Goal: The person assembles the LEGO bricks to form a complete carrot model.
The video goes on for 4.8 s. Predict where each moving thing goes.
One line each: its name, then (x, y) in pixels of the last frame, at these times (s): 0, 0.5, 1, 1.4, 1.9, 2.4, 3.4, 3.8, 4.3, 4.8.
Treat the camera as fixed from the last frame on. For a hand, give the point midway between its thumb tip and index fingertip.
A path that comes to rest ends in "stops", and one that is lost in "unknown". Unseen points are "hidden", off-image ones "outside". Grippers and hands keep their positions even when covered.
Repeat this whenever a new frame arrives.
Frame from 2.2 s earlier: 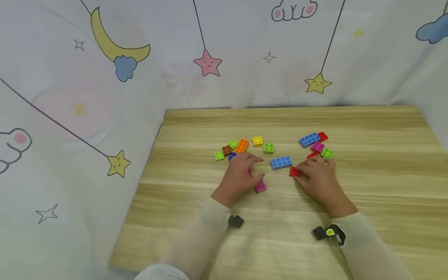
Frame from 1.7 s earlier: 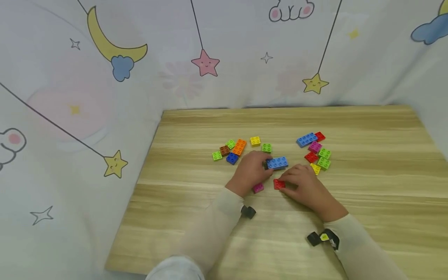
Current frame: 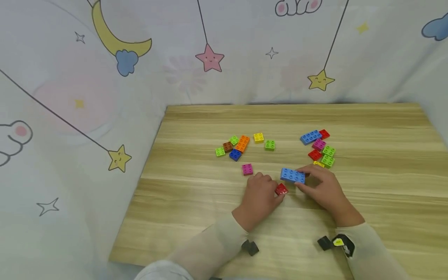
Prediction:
long light blue brick: (293, 176) (288, 185) (283, 188) (283, 188) (282, 188) stops
long light blue brick: (311, 137) (311, 137) (311, 137) (311, 137) (311, 137) (311, 137) (311, 137) (309, 139) (308, 146) (295, 168)
red square brick: (315, 155) (315, 155) (315, 155) (315, 155) (315, 155) (315, 155) (315, 155) (315, 155) (311, 165) hidden
yellow square brick: (318, 164) (318, 164) (318, 164) (318, 164) (318, 164) (318, 164) (318, 164) (318, 164) (314, 174) (317, 177)
right hand: (289, 177) (286, 187) (280, 188) (280, 188) (279, 188) (276, 190) (276, 188) (301, 143) (301, 145) (287, 168)

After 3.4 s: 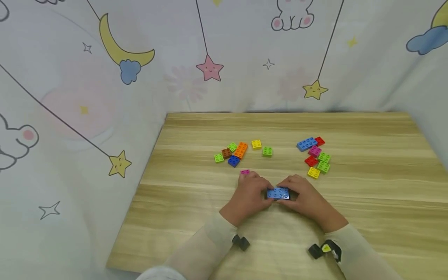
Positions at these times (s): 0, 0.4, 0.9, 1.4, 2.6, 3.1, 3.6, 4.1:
long light blue brick: (307, 144) (305, 145) (304, 151) (292, 172) (289, 193) stops
red square brick: (311, 161) (311, 161) (307, 170) hidden (312, 173) stops
left hand: (269, 194) (269, 194) (269, 194) (271, 194) (271, 193) (271, 193) (271, 193) (267, 183)
right hand: (274, 192) (297, 149) (298, 151) (285, 172) (279, 193) stops

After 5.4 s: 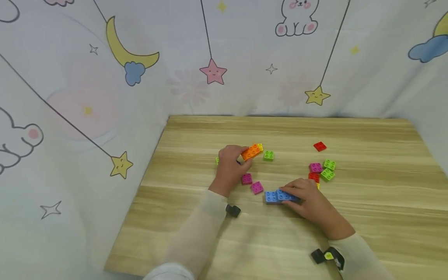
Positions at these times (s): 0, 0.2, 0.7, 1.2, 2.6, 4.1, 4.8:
long orange brick: (251, 152) (263, 169) (266, 195) stops
lime green square brick: (328, 174) (328, 174) (328, 174) (328, 174) (328, 174) (328, 173) (299, 188)
left hand: (247, 154) (257, 170) (260, 195) (267, 196) stops
right hand: (276, 196) (276, 196) (276, 196) (275, 196) (275, 196) (322, 172) (294, 188)

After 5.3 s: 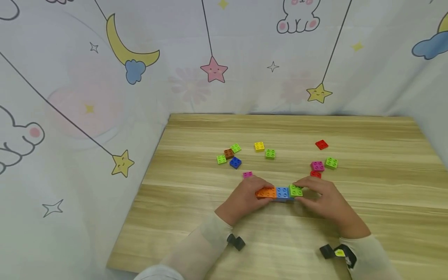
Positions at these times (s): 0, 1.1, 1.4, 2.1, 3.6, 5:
magenta square brick: (248, 175) (248, 175) (248, 175) (248, 175) (259, 187) (260, 188)

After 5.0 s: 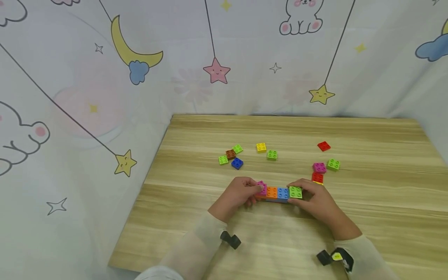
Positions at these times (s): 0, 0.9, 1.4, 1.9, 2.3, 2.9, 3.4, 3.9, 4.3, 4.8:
dark blue square brick: (237, 163) (237, 163) (252, 167) (272, 190) stops
left hand: (258, 188) (235, 162) (249, 168) (269, 191) stops
right hand: (282, 193) (283, 192) (282, 192) (282, 192) (282, 192) (281, 192) (281, 193) (281, 193) (294, 182) (328, 164)

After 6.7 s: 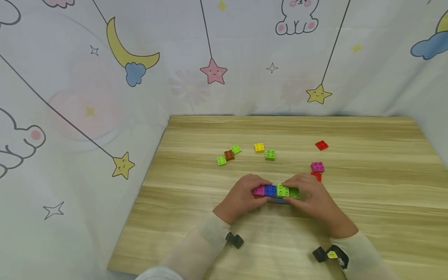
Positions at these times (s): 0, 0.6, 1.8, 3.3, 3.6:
right hand: (279, 192) (277, 193) (275, 192) (313, 164) (313, 165)

